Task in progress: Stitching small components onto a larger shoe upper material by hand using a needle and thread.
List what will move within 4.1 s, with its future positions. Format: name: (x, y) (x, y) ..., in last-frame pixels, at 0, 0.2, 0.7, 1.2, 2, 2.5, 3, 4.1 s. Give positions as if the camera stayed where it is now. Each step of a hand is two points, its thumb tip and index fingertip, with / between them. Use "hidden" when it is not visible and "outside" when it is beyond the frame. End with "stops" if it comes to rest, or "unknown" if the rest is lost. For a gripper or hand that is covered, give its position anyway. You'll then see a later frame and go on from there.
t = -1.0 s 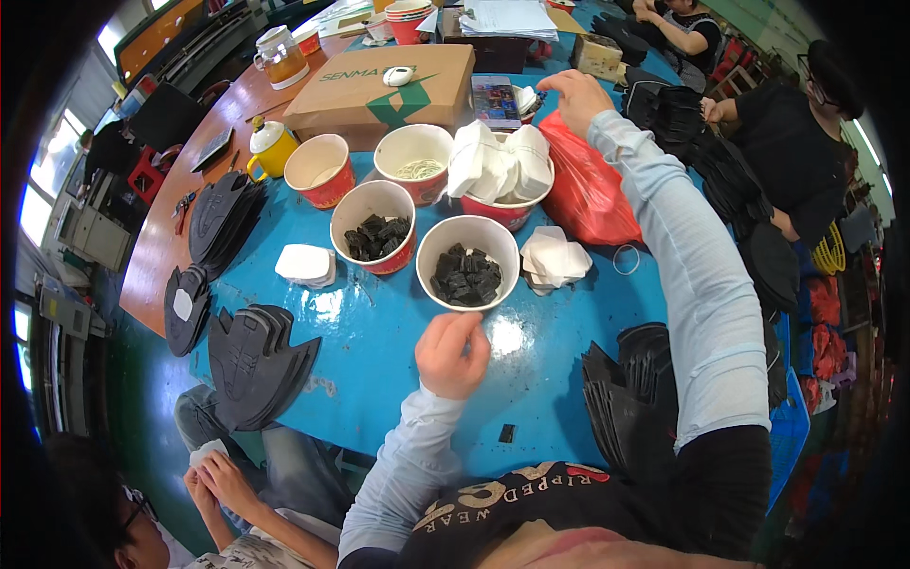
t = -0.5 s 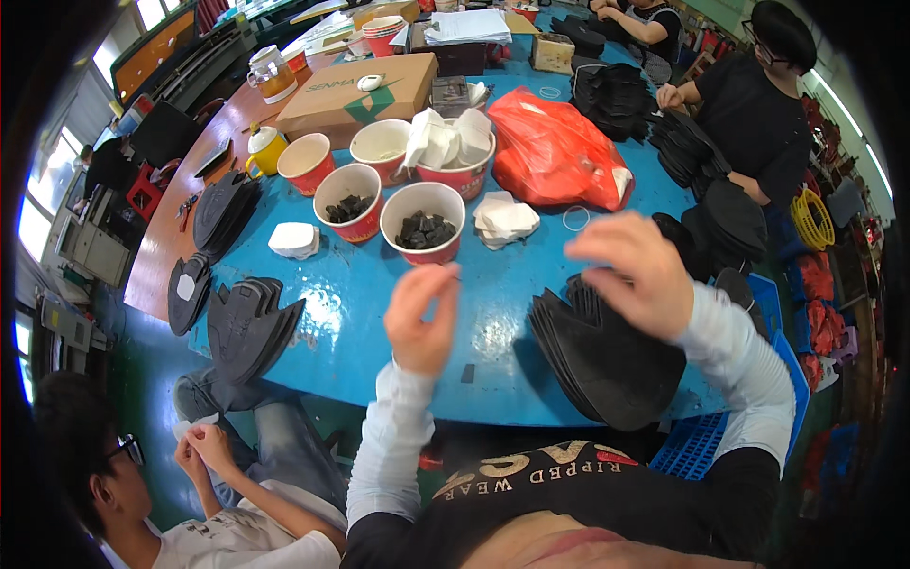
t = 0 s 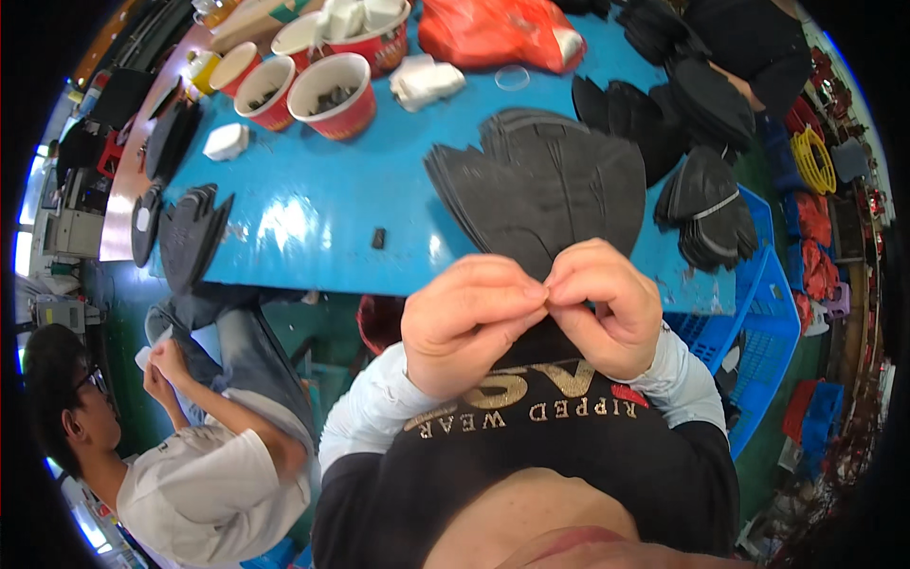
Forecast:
small black rectangular piece: (378, 238) (378, 238) (378, 238) (438, 246) (556, 265) (524, 281) hidden (556, 271)
thin sewing needle: hidden hidden hidden (594, 271) (576, 265) (611, 276) (581, 195) hidden
left hand: (535, 317)/(536, 296) (572, 326)/(579, 308) (574, 313)/(591, 289) (406, 219)/(406, 192) (553, 285)/(562, 254) (550, 282)/(566, 256) (525, 239)/(557, 207) (576, 281)/(582, 250)
right hand: (547, 303)/(553, 294) (580, 319)/(598, 302) (593, 312)/(613, 287) (599, 286)/(617, 266) (576, 281)/(589, 262) (626, 285)/(649, 258) (599, 198)/(601, 187) (587, 270)/(592, 251)

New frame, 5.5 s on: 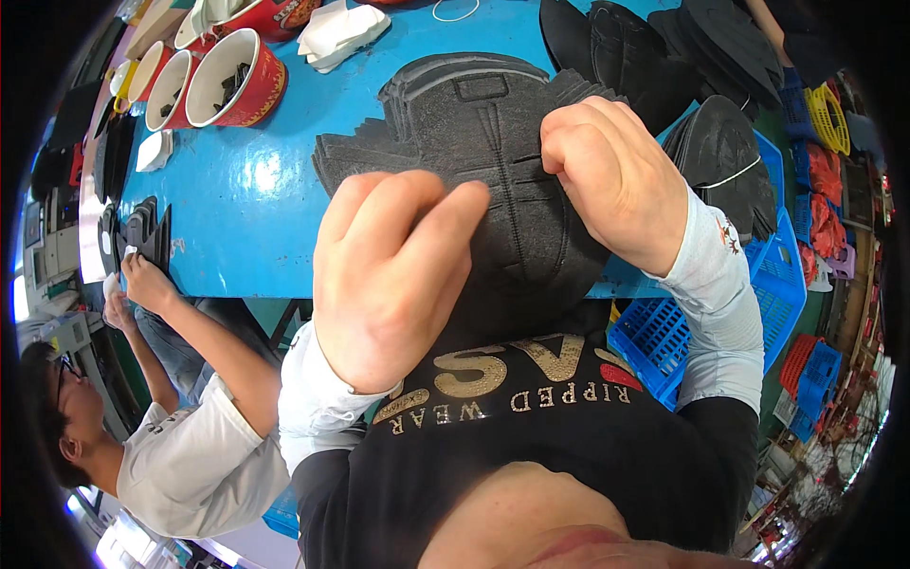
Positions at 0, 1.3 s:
left hand: (444, 242)/(472, 196) (503, 336)/(498, 310)
right hand: (557, 175)/(555, 155) (513, 324)/(524, 292)

